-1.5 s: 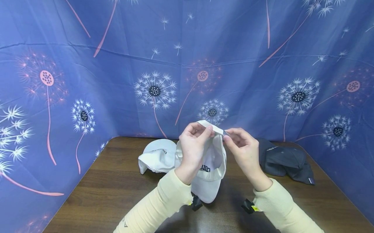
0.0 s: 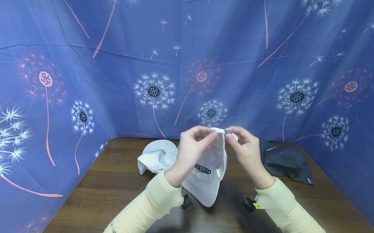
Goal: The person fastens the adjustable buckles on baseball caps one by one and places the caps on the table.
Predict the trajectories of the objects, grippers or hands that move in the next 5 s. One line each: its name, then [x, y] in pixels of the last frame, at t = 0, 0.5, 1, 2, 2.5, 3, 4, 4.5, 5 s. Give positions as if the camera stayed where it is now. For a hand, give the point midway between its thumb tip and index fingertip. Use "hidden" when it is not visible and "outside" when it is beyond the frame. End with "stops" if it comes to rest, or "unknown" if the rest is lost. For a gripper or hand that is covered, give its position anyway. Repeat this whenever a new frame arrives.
right hand: [230, 133] [229, 132] [225, 135] [228, 134] [230, 138] [235, 138] [246, 137] [246, 134] [226, 140]

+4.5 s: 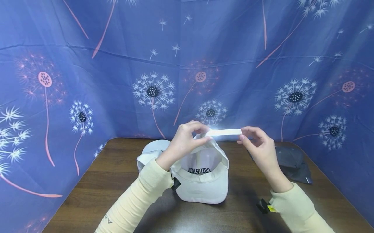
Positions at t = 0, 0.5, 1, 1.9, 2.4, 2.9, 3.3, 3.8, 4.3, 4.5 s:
white baseball cap with black lettering: [202, 170] [201, 172] [201, 176] [203, 182] [205, 184] [208, 184] [213, 181] [213, 181] [214, 183] [215, 183]
left hand: [214, 136] [215, 136] [217, 139] [223, 149] [224, 150] [223, 149] [205, 144] [199, 156] [202, 159] [202, 161]
right hand: [245, 134] [225, 140] [219, 141] [223, 148] [225, 149] [228, 148] [233, 146] stops

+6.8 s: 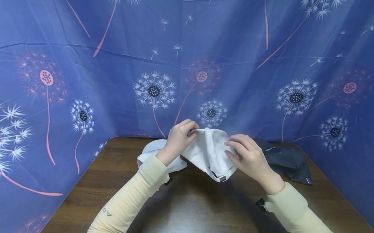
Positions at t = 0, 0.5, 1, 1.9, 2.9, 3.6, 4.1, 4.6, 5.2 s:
white baseball cap with black lettering: [210, 154] [215, 159] [215, 161] [215, 163] [214, 166] stops
dark gray baseball cap: [283, 161] [283, 161] [283, 161] [283, 161] [283, 161] [283, 161] [283, 161] [283, 161] [270, 159]
left hand: [201, 131] [207, 137] [208, 141] [209, 150] [209, 156] [213, 154] [224, 155] [231, 155] [235, 159]
right hand: [230, 149] [228, 142] [227, 144] [226, 152] [226, 158] [235, 156] [253, 155] [270, 157] [280, 160]

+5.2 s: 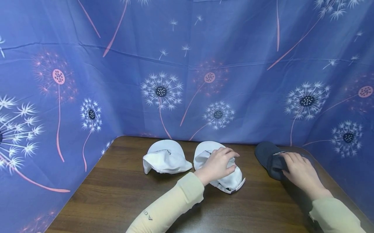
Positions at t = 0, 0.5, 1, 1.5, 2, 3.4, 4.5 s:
left hand: [242, 162] [244, 163] [245, 163] [250, 162] [255, 159] [257, 150] [237, 136]
right hand: [288, 164] [286, 160] [291, 157] [288, 150] [287, 146] [270, 145] [259, 150]

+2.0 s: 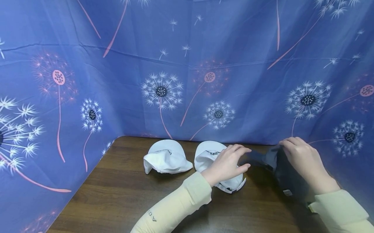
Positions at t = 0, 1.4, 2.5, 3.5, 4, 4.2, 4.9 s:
dark gray baseball cap: [284, 170] hidden hidden [234, 145] [231, 151] [231, 153] [234, 163]
left hand: [255, 159] [257, 150] [238, 136] [204, 112] [203, 119] [204, 124] [199, 141]
right hand: [288, 145] [271, 145] [259, 150] [261, 180] unknown

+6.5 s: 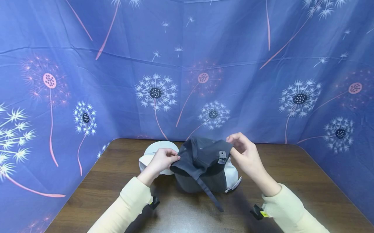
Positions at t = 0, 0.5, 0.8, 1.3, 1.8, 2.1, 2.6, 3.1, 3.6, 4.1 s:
left hand: [183, 158] [184, 154] [194, 150] [210, 149] [215, 147] [213, 142] [212, 137] [214, 137] [215, 138] [213, 141]
right hand: [232, 146] [233, 145] [232, 145] [231, 145] [230, 146] [230, 146] [227, 149] [222, 150] [220, 151] [225, 146]

